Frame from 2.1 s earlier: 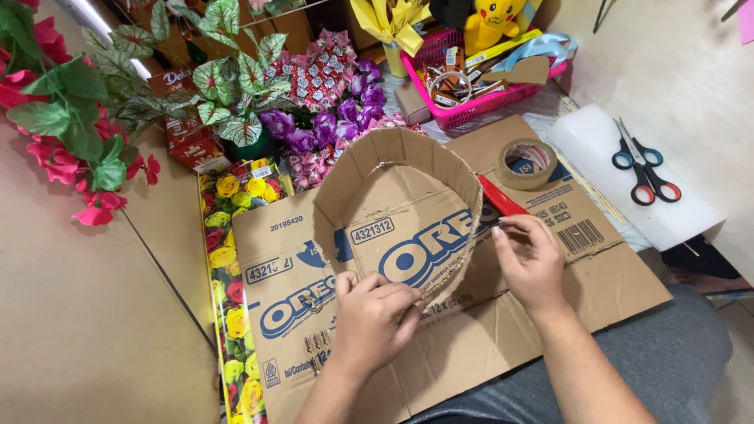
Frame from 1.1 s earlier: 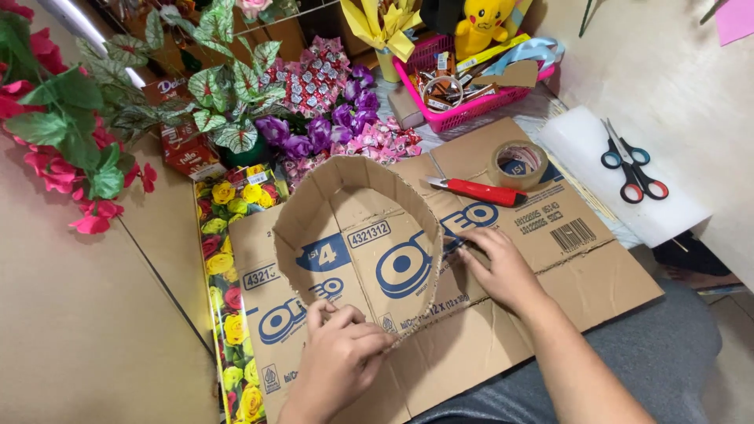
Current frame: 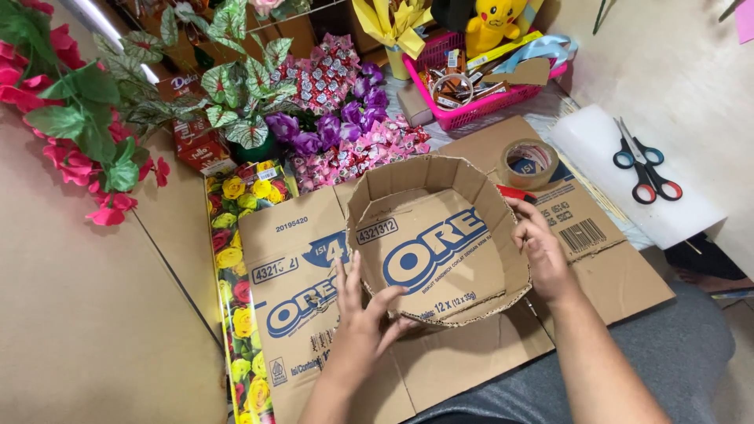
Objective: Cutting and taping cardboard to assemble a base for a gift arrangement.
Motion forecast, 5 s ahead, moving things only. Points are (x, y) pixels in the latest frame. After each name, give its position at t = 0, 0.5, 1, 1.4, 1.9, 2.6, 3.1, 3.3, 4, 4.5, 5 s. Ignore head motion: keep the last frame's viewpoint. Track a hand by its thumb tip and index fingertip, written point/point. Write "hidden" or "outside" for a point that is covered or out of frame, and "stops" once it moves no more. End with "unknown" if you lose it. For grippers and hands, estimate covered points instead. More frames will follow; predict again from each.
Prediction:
curved cardboard strip: (426, 173) (429, 168) (433, 162) (415, 155) (376, 160) (358, 166) (341, 149) (333, 143) (396, 161) (400, 159) (363, 145)
red utility knife: (510, 193) (516, 204) (519, 210) (489, 184) (505, 202) (526, 200) (526, 200) (526, 200) (526, 200) (511, 197) (521, 205)
left hand: (411, 321)/(405, 294) (425, 308)/(407, 282) (411, 300)/(395, 299) (360, 316)/(357, 313) (329, 342)/(319, 330) (303, 327)/(304, 317) (279, 329)/(281, 314) (268, 331)/(272, 317) (408, 334)/(368, 296) (367, 326)/(340, 328) (351, 322)/(318, 328)
right hand: (532, 238)/(519, 252) (534, 241)/(513, 254) (518, 222)/(523, 200) (491, 211)/(500, 196) (520, 226)/(525, 201) (466, 329)/(445, 256) (454, 311)/(448, 275) (456, 309)/(454, 279) (482, 243)/(478, 214) (518, 216)/(527, 184) (525, 214)/(525, 202)

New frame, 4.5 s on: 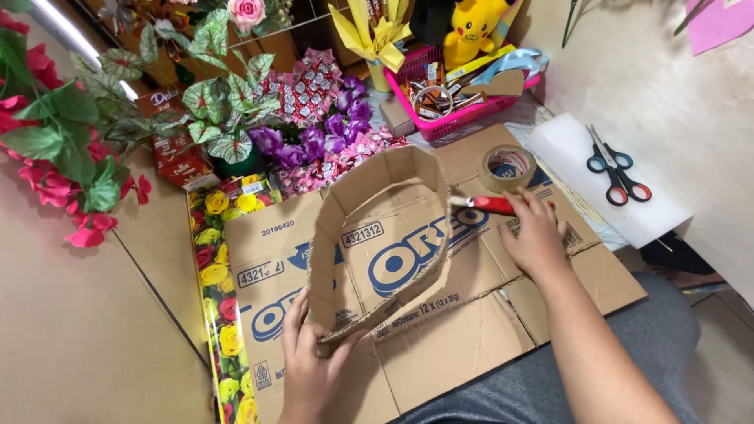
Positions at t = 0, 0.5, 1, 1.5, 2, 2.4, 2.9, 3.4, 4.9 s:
curved cardboard strip: (383, 171) (345, 158) (417, 210) (456, 231) (504, 177) (559, 86) (523, 73) (522, 69) (490, 66)
red utility knife: (491, 205) (501, 212) (512, 230) (515, 233) (566, 154) (592, 104) (556, 92) (532, 113) (397, 264)
left hand: (355, 338)/(328, 342) (339, 335)/(306, 343) (371, 297)/(356, 311) (446, 318)/(423, 300) (399, 320)/(396, 303) (363, 324)/(353, 306) (364, 317)/(348, 298) (359, 317)/(345, 299) (337, 243)/(340, 232)
right hand: (499, 222)/(506, 191) (505, 221)/(505, 209) (498, 231)/(489, 226) (464, 254)/(480, 228) (516, 197)/(547, 183) (609, 139)/(600, 121) (578, 117)/(574, 112) (534, 137)/(549, 115) (403, 284)/(403, 268)

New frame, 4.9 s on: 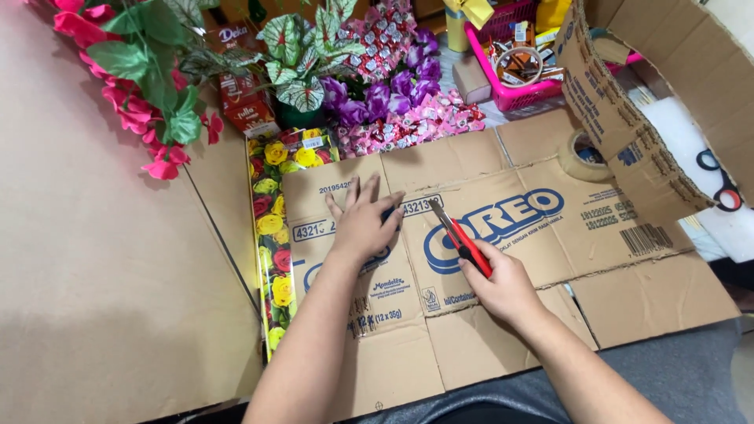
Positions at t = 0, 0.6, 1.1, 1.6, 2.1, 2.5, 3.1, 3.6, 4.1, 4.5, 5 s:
red utility knife: (462, 240) (422, 273) (506, 211) (497, 219) (472, 225) (470, 229) (472, 233) stops
left hand: (400, 210)/(402, 198) (366, 202)/(380, 186) (323, 182)/(323, 177) (341, 186)/(340, 179) (377, 197)/(372, 184) (407, 209)/(396, 198) (412, 195)/(400, 198) (411, 194)/(394, 199) (396, 200)/(392, 205) stops
right hand: (465, 262)/(465, 245) (428, 300)/(431, 276) (483, 230)/(501, 214) (509, 221)/(495, 216) (477, 241)/(471, 230) (464, 252)/(467, 230) (465, 252)/(465, 237) (470, 257)/(473, 235) (465, 258)/(468, 234) stops

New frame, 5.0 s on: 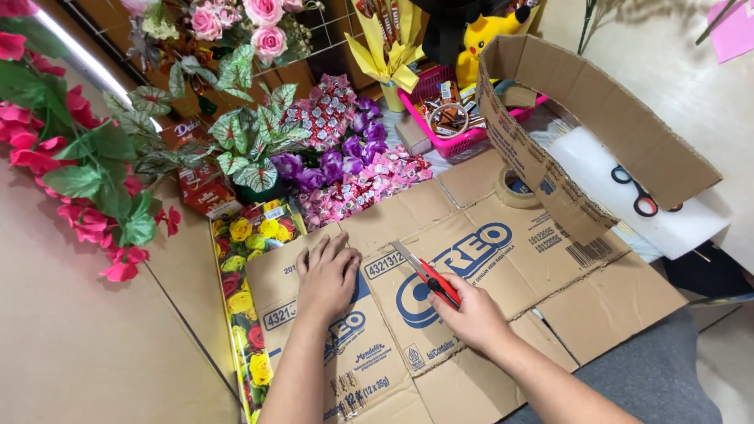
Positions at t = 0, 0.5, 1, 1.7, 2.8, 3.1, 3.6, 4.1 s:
red utility knife: (431, 278) (432, 278) (432, 276) (429, 272) (375, 282) (370, 286) stops
left hand: (355, 259)/(360, 260) (356, 259)/(361, 262) (358, 259)/(361, 261) (336, 254)/(342, 246) (335, 250)/(328, 230) stops
right hand: (430, 297)/(430, 280) (432, 297)/(431, 282) (432, 294)/(430, 278) (432, 293)/(433, 273) (385, 303)/(374, 273) (388, 324)/(374, 277) (393, 320)/(375, 278) (386, 317)/(377, 285)

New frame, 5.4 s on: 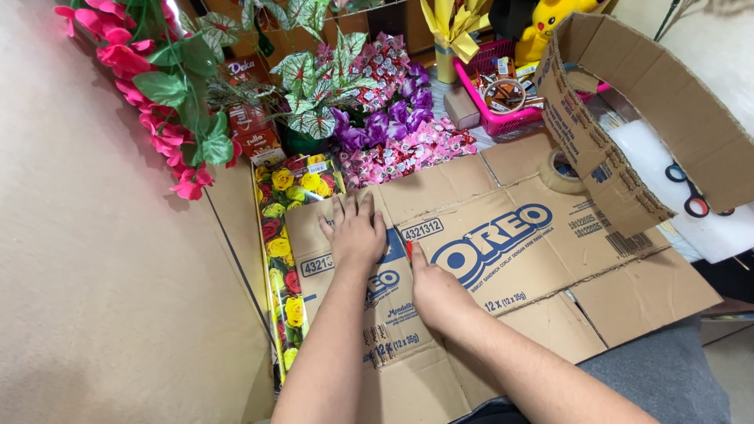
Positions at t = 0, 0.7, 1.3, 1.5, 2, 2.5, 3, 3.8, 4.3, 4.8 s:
red utility knife: (409, 249) (413, 252) (409, 249) (409, 248) (416, 262) (422, 269) (419, 253) (407, 248) (416, 261) (419, 265)
right hand: (424, 276)/(420, 251) (426, 278)/(420, 250) (423, 273)/(417, 247) (425, 277)/(416, 247) (433, 292)/(411, 248) (437, 299)/(416, 256) (438, 290)/(425, 245) (433, 287)/(411, 241) (432, 293)/(408, 247) (434, 295)/(411, 251)

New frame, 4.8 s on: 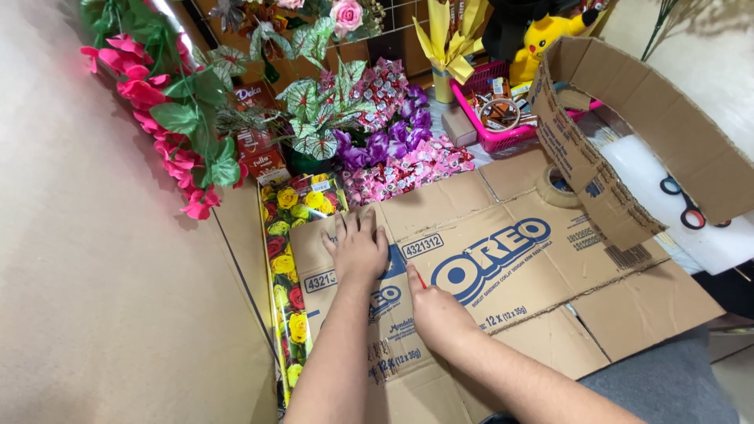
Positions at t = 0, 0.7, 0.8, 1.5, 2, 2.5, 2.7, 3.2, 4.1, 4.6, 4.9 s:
red utility knife: (419, 278) (426, 293) (429, 296) (437, 313) (442, 326) (449, 333) (450, 335) (444, 330) (418, 197) (408, 201) (408, 199)
left hand: (380, 227)/(370, 208) (380, 228)/(370, 207) (381, 227)/(370, 208) (381, 227)/(370, 208) (381, 228)/(371, 209) (381, 227)/(370, 209) (381, 227)/(370, 208) (380, 228)/(370, 209) (387, 228)/(390, 235) (387, 229)/(391, 227) (387, 230)/(391, 226)
right hand: (435, 308)/(412, 265) (446, 327)/(419, 281) (449, 329)/(421, 284) (464, 352)/(432, 302) (470, 370)/(436, 314) (478, 380)/(444, 323) (482, 384)/(444, 324) (470, 367)/(449, 322) (427, 215)/(421, 194) (418, 212)/(411, 200) (417, 210)/(412, 200)

